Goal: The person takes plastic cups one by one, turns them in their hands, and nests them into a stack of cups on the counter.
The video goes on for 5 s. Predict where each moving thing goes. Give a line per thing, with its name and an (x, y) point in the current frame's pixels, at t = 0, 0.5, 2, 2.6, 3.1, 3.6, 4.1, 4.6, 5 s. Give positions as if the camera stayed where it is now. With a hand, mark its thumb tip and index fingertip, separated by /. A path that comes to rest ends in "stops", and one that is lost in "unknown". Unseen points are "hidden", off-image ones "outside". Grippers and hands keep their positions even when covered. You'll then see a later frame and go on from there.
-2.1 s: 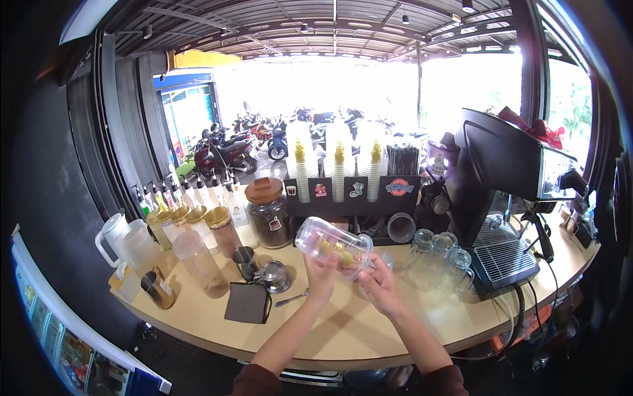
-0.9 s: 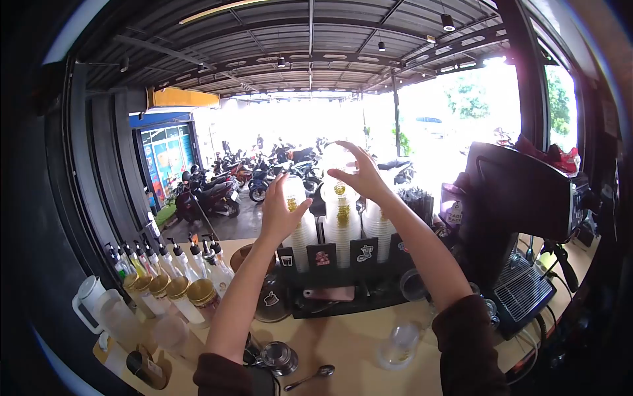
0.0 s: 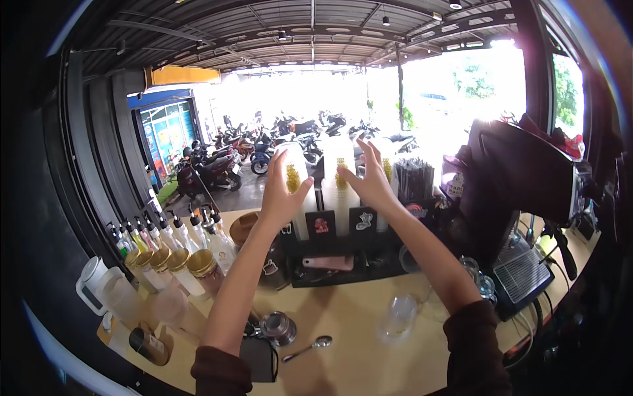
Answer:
clear plastic cup with yellow logo: (399, 318) (399, 318) (406, 305) (405, 330) (378, 338) (328, 323) (333, 305) (350, 304) (347, 305)
left hand: (310, 180)/(284, 149) (389, 327)/(374, 299) (402, 356)/(375, 320) (414, 350)/(380, 308) (365, 357)/(338, 321) (305, 327)/(303, 304) (311, 320)/(305, 284) (324, 312)/(328, 285) (330, 311)/(322, 284)
right hand: (338, 170)/(360, 140) (402, 327)/(422, 287) (399, 340)/(420, 293) (421, 337)/(430, 303) (426, 343)/(400, 336) (370, 334)/(345, 326) (374, 310)/(357, 298) (390, 311)/(374, 297) (384, 322)/(369, 311)

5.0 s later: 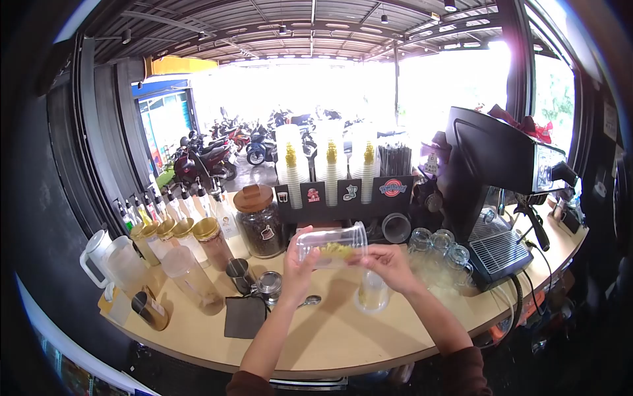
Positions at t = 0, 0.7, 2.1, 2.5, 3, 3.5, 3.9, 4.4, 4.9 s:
clear plastic cup with yellow logo: (332, 246) (299, 216) (367, 139) (368, 145) stops
clear plastic cup with yellow logo: (373, 291) (373, 291) (373, 291) (373, 291) (373, 287) (360, 266) (354, 266) (359, 263) (364, 266)
left hand: (318, 249)/(313, 231) (289, 213)/(273, 200) (373, 138)/(360, 119) (377, 139)/(368, 113) (361, 267)/(357, 248) (353, 291)/(347, 263) (348, 291)/(326, 261) (353, 292)/(325, 255) (357, 296)/(327, 256)
right hand: (362, 259)/(350, 251) (338, 246)/(335, 230) (387, 161)/(381, 150) (391, 172)/(388, 157) (372, 291)/(382, 259) (358, 263)/(370, 246) (337, 283)/(349, 264) (341, 284)/(356, 261) (347, 290)/(359, 262)

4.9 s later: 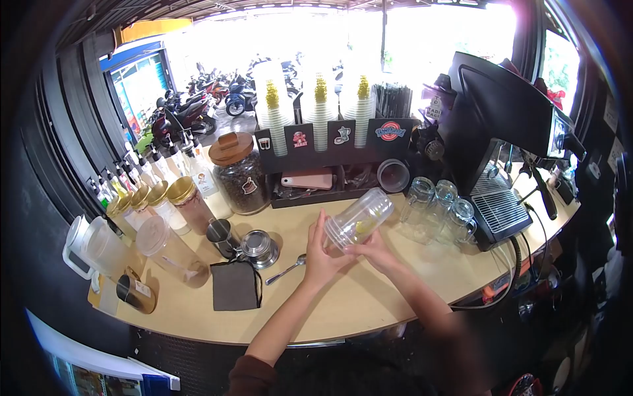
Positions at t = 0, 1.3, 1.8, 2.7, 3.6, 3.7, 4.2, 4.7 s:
clear plastic cup with yellow logo: (360, 219) (384, 180) (299, 215) (318, 217) (309, 202) (304, 197) (242, 57) (269, 79)
left hand: (356, 256)/(320, 210) (358, 243)/(338, 213) (282, 200)/(278, 183) (314, 236)/(300, 204) (306, 203)/(296, 188) (306, 197)/(295, 183) (255, 59)/(221, 38) (274, 77)/(261, 51)
right hand: (345, 249)/(356, 215) (375, 226)/(385, 175) (337, 208)/(329, 199) (349, 200)/(335, 204) (344, 202)/(331, 202) (341, 202)/(328, 202) (320, 128)/(318, 115) (323, 158)/(319, 142)

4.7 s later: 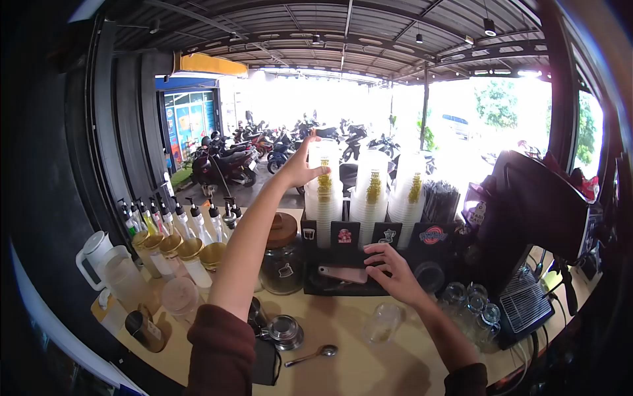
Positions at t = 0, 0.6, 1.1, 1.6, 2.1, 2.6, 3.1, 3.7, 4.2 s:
clear plastic cup with yellow logo: (384, 324) (384, 324) (386, 324) (378, 327) (355, 333) (355, 331) (348, 317) (396, 231) (374, 150)
left hand: (330, 170)/(319, 137) (344, 204)/(326, 167) (395, 335)/(383, 297) (372, 336)/(362, 318) (341, 332)/(343, 323) (333, 329)/(344, 323) (341, 319)/(341, 308) (385, 275)/(352, 227) (366, 252)/(349, 223)
right hand: (369, 269)/(367, 251) (390, 290)/(391, 272) (412, 339)/(413, 328) (409, 334)/(397, 326) (389, 331)/(377, 321) unknown

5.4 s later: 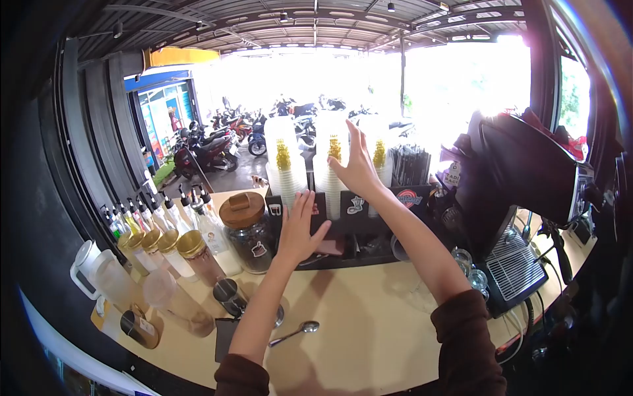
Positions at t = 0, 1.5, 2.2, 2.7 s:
clear glass mug: (476, 284) (476, 284) (475, 291) (486, 317)
left hand: (328, 224)/(311, 194) (376, 341)/(374, 316) (438, 342)/(441, 326) (445, 353)/(443, 336)
right hand: (331, 157)/(350, 122) (413, 335)/(416, 336) (468, 300)/(477, 268) (486, 322)/(502, 294)

